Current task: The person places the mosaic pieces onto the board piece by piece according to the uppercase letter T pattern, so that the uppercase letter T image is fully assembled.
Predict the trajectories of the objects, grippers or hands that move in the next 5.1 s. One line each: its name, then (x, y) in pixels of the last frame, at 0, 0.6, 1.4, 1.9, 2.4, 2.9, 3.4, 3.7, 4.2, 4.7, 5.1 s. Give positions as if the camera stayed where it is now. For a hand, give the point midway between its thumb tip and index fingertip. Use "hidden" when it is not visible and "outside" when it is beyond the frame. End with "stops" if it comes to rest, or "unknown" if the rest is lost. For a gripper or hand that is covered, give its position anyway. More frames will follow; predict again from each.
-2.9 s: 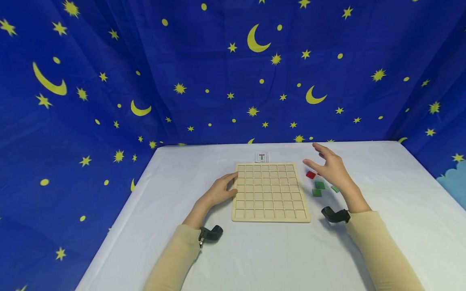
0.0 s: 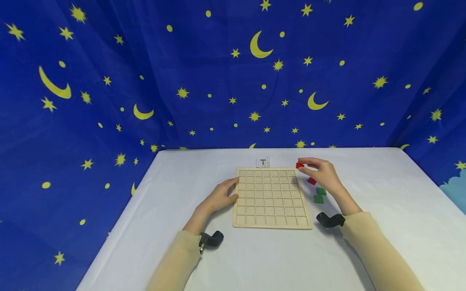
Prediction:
red square mosaic tile: (299, 166) (265, 168) (259, 178) stops
right hand: (297, 164) (262, 167) (255, 176) (255, 177) (255, 175) (257, 165) (276, 159) (295, 154) (320, 157) (327, 171) (325, 176)

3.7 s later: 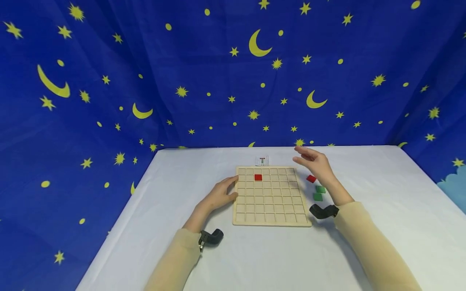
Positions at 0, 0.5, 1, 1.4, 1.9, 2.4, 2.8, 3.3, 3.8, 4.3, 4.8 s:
red square mosaic tile: (322, 177) (322, 177) (322, 177) (322, 176) (323, 176) (314, 162) (299, 159) (277, 162) (268, 165) (266, 170) (266, 176)
right hand: (294, 152) (319, 155) (325, 169) (324, 174) (324, 176) (316, 162) (299, 159) (277, 162) (268, 164) (266, 170) (266, 175)

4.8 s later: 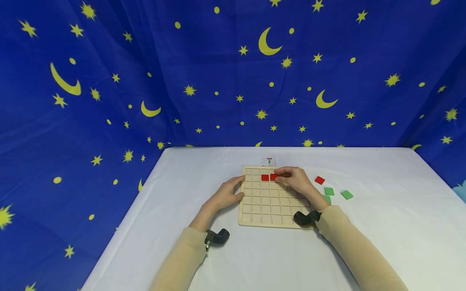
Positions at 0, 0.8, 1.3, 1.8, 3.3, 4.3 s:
red square mosaic tile: (320, 180) (320, 180) (320, 180) (320, 180) (320, 179) (322, 170)
right hand: (273, 176) (272, 177) (272, 168) (295, 161) (320, 178) (320, 170)

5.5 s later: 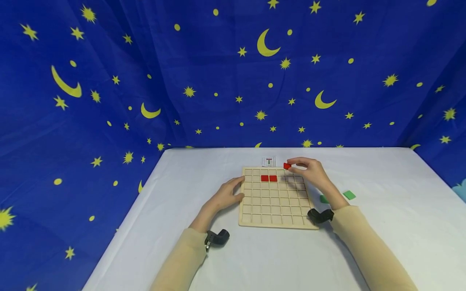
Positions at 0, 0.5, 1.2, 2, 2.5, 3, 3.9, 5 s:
red square mosaic tile: (287, 166) (283, 170) (282, 178) stops
right hand: (287, 166) (282, 170) (281, 177) (280, 172) (290, 163) (327, 168) (350, 190) (351, 192)

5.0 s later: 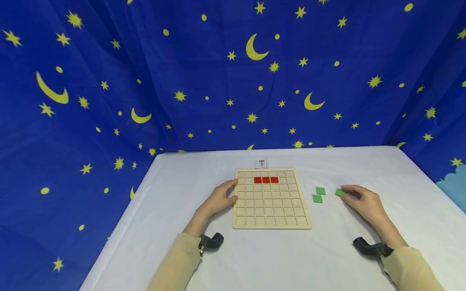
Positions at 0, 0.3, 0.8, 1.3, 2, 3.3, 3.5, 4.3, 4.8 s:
green square mosaic tile: (340, 192) (337, 184) (316, 168) (289, 167) (270, 167) (267, 186) stops
right hand: (341, 191) (337, 183) (316, 167) (289, 166) (270, 166) (265, 185) (265, 186) (266, 184) (281, 166)

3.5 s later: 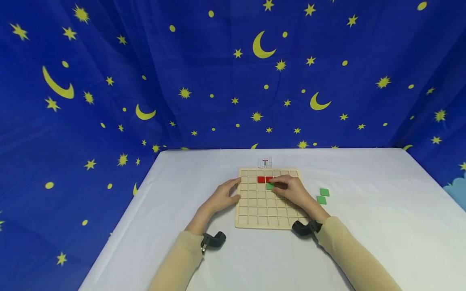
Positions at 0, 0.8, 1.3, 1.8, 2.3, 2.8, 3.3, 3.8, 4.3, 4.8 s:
green square mosaic tile: (325, 192) (325, 192) (325, 192) (325, 192) (325, 192) (325, 191) (326, 190) (333, 177) (310, 172) (290, 174)
right hand: (269, 186) (269, 184) (285, 167) (324, 170) (327, 185) (327, 189) (328, 189) (335, 177) (312, 172) (291, 173)

